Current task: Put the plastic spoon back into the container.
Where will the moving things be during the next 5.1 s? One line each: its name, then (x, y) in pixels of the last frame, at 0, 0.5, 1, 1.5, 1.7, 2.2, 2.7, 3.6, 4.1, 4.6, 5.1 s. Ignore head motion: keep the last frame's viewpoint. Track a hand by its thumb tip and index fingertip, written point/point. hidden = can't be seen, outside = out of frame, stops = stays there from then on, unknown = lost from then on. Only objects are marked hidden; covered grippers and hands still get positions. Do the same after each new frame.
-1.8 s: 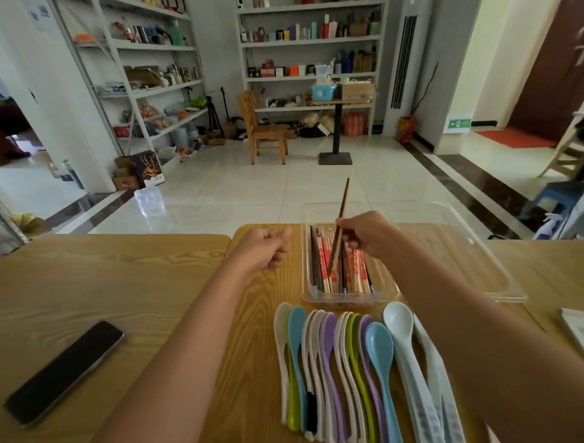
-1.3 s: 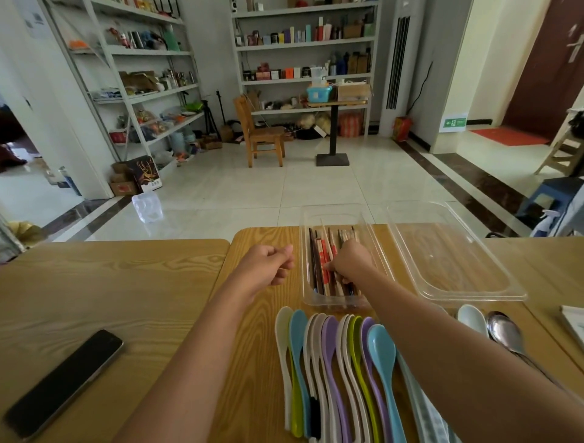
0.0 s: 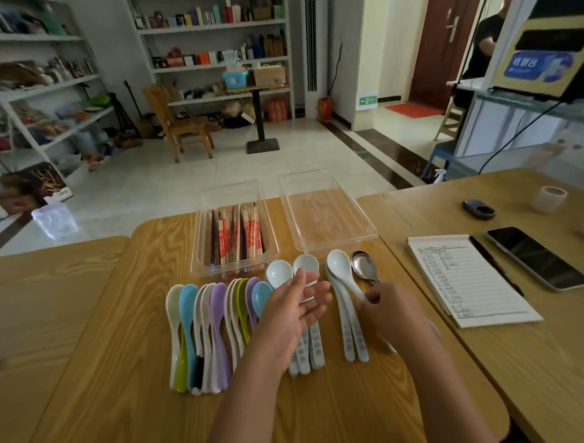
white plastic spoon with patterned handle: (360, 294) (360, 259) (304, 204) (295, 213) stops
white plastic spoon with patterned handle: (350, 309) (350, 309) (350, 309) (350, 309) (350, 309) (350, 309) (349, 298) (335, 219) (315, 206) (309, 207) (308, 207)
left hand: (301, 271)/(320, 276) (281, 234)/(303, 242) (260, 179)/(278, 189) (257, 181)/(273, 190) (255, 178)/(272, 188) (265, 243)/(295, 251) (301, 287)/(325, 292) (269, 210)/(291, 213) (262, 185)/(277, 190) (263, 186)/(278, 191) (283, 244)/(303, 251)
right hand: (360, 300)/(367, 312) (352, 266)/(357, 277) (306, 202)/(312, 210) (300, 222)/(302, 219) (298, 216)/(300, 218) (336, 228)/(334, 236) (346, 305)/(353, 319) (329, 223)/(335, 238) (318, 209)/(318, 208) (306, 202)/(311, 210) (335, 238)/(337, 252)

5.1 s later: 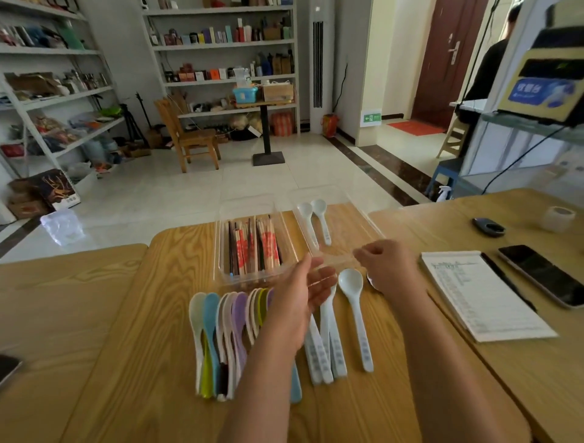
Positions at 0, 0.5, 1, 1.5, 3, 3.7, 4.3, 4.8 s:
white plastic spoon with patterned handle: (358, 317) (358, 317) (357, 314) (379, 297) (335, 215) stops
white plastic spoon with patterned handle: (317, 338) (317, 338) (317, 338) (317, 338) (317, 338) (317, 338) (317, 338) (309, 321)
left hand: (309, 255)/(327, 263) (329, 299)/(348, 307) (326, 298)/(344, 305) (314, 267)/(334, 273) (298, 197)/(316, 206) (285, 300)/(309, 307) (272, 297)/(295, 304) (266, 296)/(290, 302)
right hand: (356, 251)/(357, 264) (362, 316)/(370, 333) (358, 323)/(364, 331) (374, 312)/(380, 322) (348, 208)/(345, 212) (334, 312)/(341, 327) (310, 323)/(320, 334) (312, 314)/(321, 318)

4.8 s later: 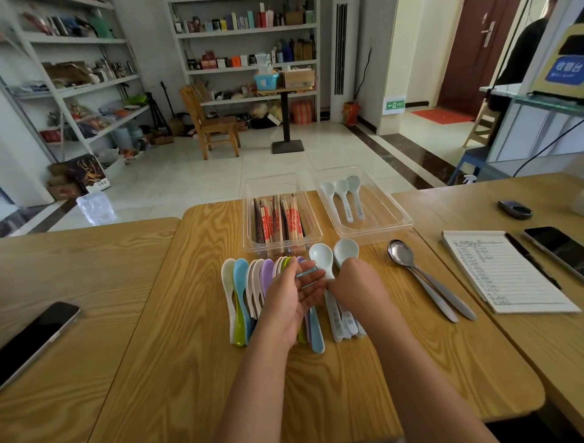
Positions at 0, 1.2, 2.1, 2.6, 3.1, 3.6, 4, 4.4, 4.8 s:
white plastic spoon with patterned handle: (331, 287) (332, 199) stops
white plastic spoon with patterned handle: (349, 269) (349, 269) (349, 269) (349, 269) (349, 282) (349, 284) (348, 285) (363, 236) (355, 189)
left hand: (294, 259)/(316, 265) (299, 170)/(311, 178) (312, 195)/(317, 198) (315, 263)/(326, 268) (314, 262)/(326, 267) (308, 249)/(318, 253) (312, 241)/(324, 246) (317, 209)/(328, 213) (327, 176)/(334, 178)
right hand: (335, 280)/(344, 282) (334, 191)/(343, 189) (347, 204)/(352, 216) (349, 279)/(357, 289) (350, 275)/(350, 277) (341, 270)/(342, 271) (341, 280)/(351, 280) (355, 231)/(364, 246) (358, 186)/(359, 186)

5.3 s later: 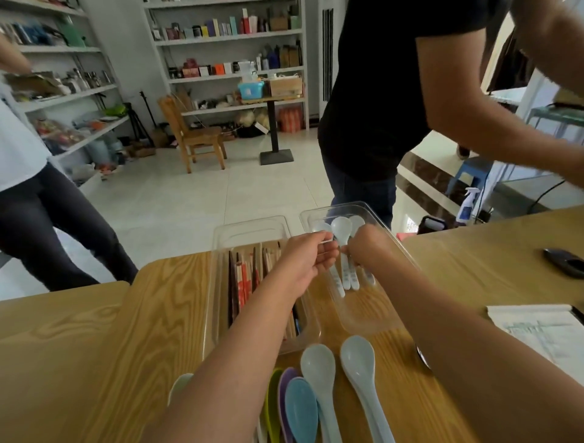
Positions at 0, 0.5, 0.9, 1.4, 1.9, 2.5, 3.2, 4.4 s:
white plastic spoon with patterned handle: (370, 393) (370, 393) (370, 393) (370, 393) (379, 402) (409, 391) (366, 243) (373, 283)
left hand: (325, 236)/(335, 239) (324, 245)/(336, 248) (339, 411)/(359, 419) outside outside (351, 375)/(370, 375) (328, 230)/(337, 233) (316, 305)/(335, 306)
right hand: (350, 248)/(355, 250) (354, 235)/(362, 241) (400, 406)/(408, 429) (376, 439)/outside (391, 442)/outside (414, 428)/outside (364, 242)/(365, 242) (371, 301)/(377, 316)

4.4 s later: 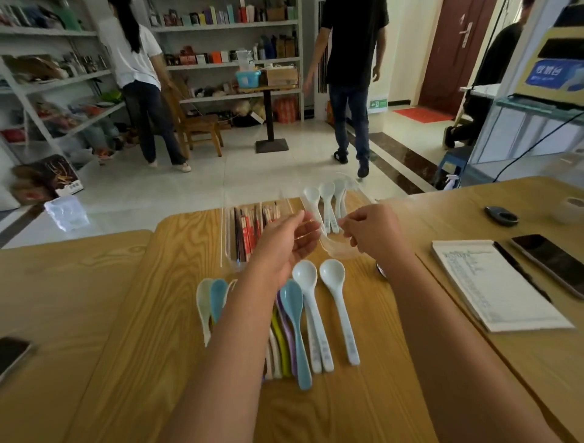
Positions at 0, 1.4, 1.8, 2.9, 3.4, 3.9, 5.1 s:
white plastic spoon with patterned handle: (341, 308) (357, 282) (327, 200) (329, 206) stops
white plastic spoon with patterned handle: (316, 313) (316, 313) (316, 313) (316, 313) (316, 313) (319, 305) (358, 241)
left hand: (303, 214)/(316, 217) (305, 263)/(317, 265) (293, 191)/(301, 193) (296, 186)/(302, 187) (291, 294)/(304, 290) (286, 307)/(299, 303) (311, 234)/(322, 230)
right hand: (341, 219)/(346, 231) (353, 289)/(355, 292) (326, 202)/(332, 207) (318, 192)/(325, 201) (326, 294)/(329, 300) (317, 310)/(320, 308) (351, 244)/(354, 250)

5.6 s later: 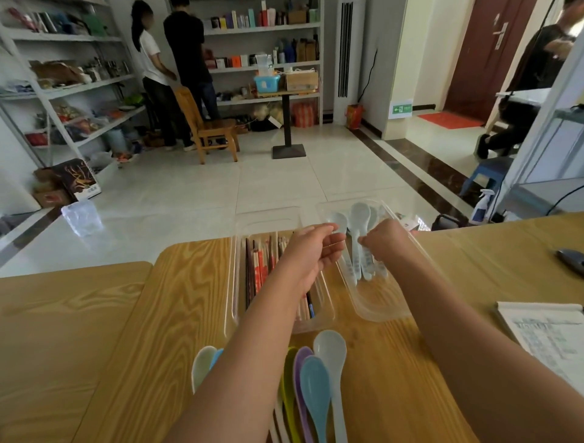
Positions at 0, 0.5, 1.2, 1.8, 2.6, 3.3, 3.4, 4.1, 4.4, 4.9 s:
white plastic spoon with patterned handle: (336, 388) (336, 388) (336, 388) (336, 388) (345, 393) (403, 272) (399, 248) (378, 239) (380, 242) (386, 260)
left hand: (330, 231)/(339, 230) (328, 230)/(338, 231) (325, 293)/(336, 288) (299, 429)/(313, 414) (309, 420)/(323, 410) (362, 267)/(374, 267) (358, 243)/(368, 244) (340, 229)/(348, 231) (343, 234)/(350, 236) (344, 236)/(357, 239)
right hand: (359, 238)/(368, 244) (352, 245)/(359, 246) (358, 278)/(367, 264) (350, 421)/(349, 423) (350, 418)/(349, 423) (398, 284)/(403, 293) (396, 256)/(403, 263) (374, 233)/(373, 242) (373, 235)/(378, 242) (370, 237)/(368, 245)

